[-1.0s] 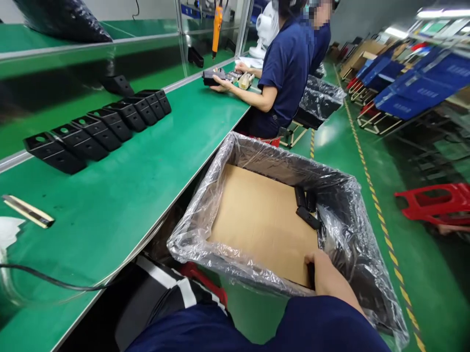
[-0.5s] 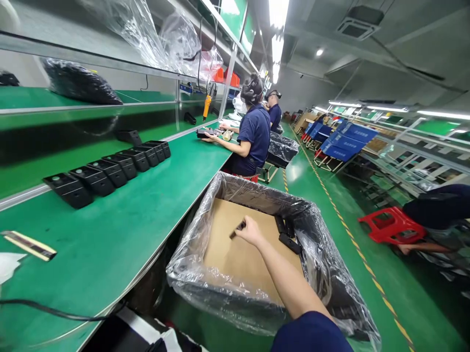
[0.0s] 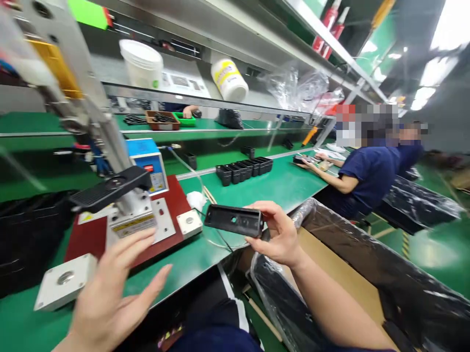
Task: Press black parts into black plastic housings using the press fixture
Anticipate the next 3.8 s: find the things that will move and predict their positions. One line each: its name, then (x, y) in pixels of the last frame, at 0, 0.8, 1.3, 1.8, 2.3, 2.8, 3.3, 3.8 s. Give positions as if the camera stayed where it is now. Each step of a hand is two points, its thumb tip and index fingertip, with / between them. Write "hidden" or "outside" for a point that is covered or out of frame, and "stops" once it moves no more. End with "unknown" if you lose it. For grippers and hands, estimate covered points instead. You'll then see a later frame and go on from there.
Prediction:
black plastic housing: (234, 220) (117, 182) (76, 250) (127, 213) (103, 180) stops
left hand: (164, 268)/(150, 236) (118, 194)/(70, 174) (93, 250)/(103, 221) (139, 242)/(102, 203) (103, 189)/(75, 172) (87, 185)/(94, 189) (91, 185)/(95, 189) (91, 184)/(94, 185)
right hand: (247, 237)/(253, 210) (140, 180)/(134, 157) (119, 261)/(110, 227) (139, 176)/(142, 181) (113, 153)/(112, 163) (115, 154)/(111, 165) (120, 155)/(108, 164) (125, 155)/(110, 163)

